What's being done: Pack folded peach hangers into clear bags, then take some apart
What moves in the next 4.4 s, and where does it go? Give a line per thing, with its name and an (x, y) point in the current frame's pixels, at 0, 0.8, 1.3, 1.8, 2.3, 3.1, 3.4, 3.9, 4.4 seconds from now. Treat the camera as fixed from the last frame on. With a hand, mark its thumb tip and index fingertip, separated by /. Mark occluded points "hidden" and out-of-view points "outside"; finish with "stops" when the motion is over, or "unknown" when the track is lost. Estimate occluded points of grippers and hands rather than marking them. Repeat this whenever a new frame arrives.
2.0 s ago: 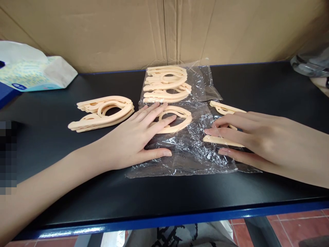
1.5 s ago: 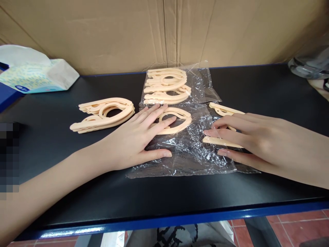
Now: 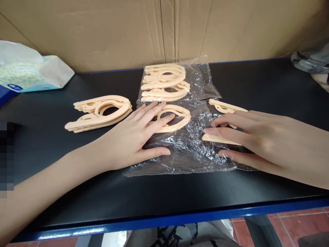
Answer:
right hand: (222, 146)/(207, 142) (223, 148)/(206, 140) (224, 150)/(208, 139) (230, 153)/(209, 139) (229, 148)/(209, 140) (224, 148)/(210, 141) (223, 147)/(209, 141) (222, 146)/(212, 143) (224, 145)/(212, 142)

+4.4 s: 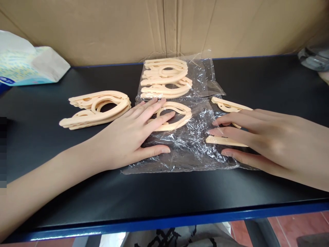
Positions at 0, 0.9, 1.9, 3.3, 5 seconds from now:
right hand: (228, 145)/(214, 142) (231, 144)/(216, 142) (233, 151)/(211, 137) (232, 150)/(211, 137) (233, 153)/(212, 137)

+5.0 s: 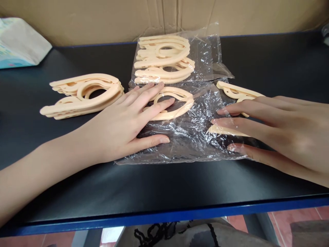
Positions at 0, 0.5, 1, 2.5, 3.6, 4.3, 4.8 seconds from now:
clear plastic bag: (189, 126) (189, 124) (189, 125) (186, 127) (186, 135) (188, 135) (187, 131)
folded peach hanger: (239, 111) (239, 111) (239, 111) (239, 111) (239, 111) (239, 111) (249, 110)
left hand: (168, 137)/(172, 101) (169, 140)/(172, 100) (168, 140)/(171, 101) (167, 140)/(171, 101) (168, 143)/(170, 100) (158, 136)/(165, 80) (155, 124)/(153, 74)

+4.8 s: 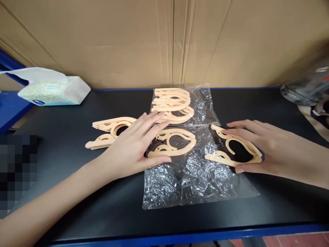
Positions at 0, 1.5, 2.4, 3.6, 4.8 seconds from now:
clear plastic bag: (192, 166) (190, 171) (192, 173) (191, 170) (194, 186)
folded peach hanger: (235, 148) (193, 172) (178, 177) (175, 177) (175, 177)
folded peach hanger: (113, 131) (113, 131) (113, 131) hidden (203, 164)
left hand: (170, 159)/(169, 123) (177, 204)/(184, 143) (181, 194)/(185, 139) unknown
right hand: (232, 165)/(221, 137) (216, 177)/(206, 163) (216, 163)/(209, 158) (217, 160)/(208, 153) (214, 178)/(202, 147)

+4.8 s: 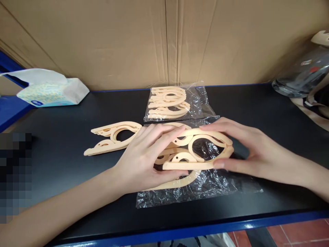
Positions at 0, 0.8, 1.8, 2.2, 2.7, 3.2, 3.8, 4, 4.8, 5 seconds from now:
clear plastic bag: (191, 172) (190, 164) (215, 173) (216, 174) (209, 173) (208, 172) (207, 172) (209, 180) stops
folded peach hanger: (172, 178) (172, 178) (207, 187) (210, 188) (194, 186) stops
folded peach hanger: (199, 149) (243, 146) (198, 149) (193, 150) (187, 148) stops
folded peach hanger: (114, 137) (114, 137) (114, 137) (114, 137) (114, 137) (114, 137) (132, 116) (190, 152) (212, 155) (205, 161)
left hand: (187, 166)/(187, 130) (170, 143)/(166, 127) (165, 147)/(180, 137) (166, 146)/(179, 139) (157, 139)/(173, 134) (122, 153)/(133, 109) (137, 136)/(135, 99) (184, 164)/(187, 124) (191, 171)/(189, 131) (199, 181)/(197, 142)
right hand: (212, 164)/(197, 133) (245, 155)/(225, 132) (217, 147)/(205, 116) (213, 151)/(203, 119) (212, 148)/(202, 124) (213, 147)/(199, 128) (237, 125)/(217, 122) (226, 147)/(210, 121) (213, 181)/(201, 132) (209, 186)/(194, 144)

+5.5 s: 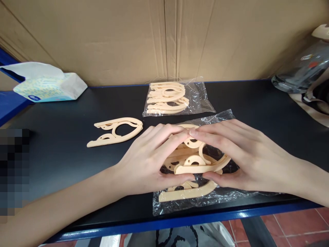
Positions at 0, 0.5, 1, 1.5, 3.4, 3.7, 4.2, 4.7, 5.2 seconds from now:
clear plastic bag: (206, 172) (206, 172) (202, 164) (200, 157) (200, 154) (200, 154) (200, 154) (198, 152) (197, 151)
folded peach hanger: (202, 151) (204, 148) (245, 114) (242, 153) hidden (189, 166) (190, 167) (188, 164) (186, 164)
left hand: (195, 172)/(194, 135) (194, 173)/(191, 132) (176, 159)/(183, 132) (177, 160)/(180, 127) (174, 203)/(186, 137) (173, 201)/(186, 137) (174, 201)/(186, 137) (178, 185)/(185, 137) (166, 136)/(159, 111)
right hand: (205, 166)/(191, 136) (206, 159)/(191, 133) (236, 124)/(232, 101) (248, 168)/(222, 146) unknown

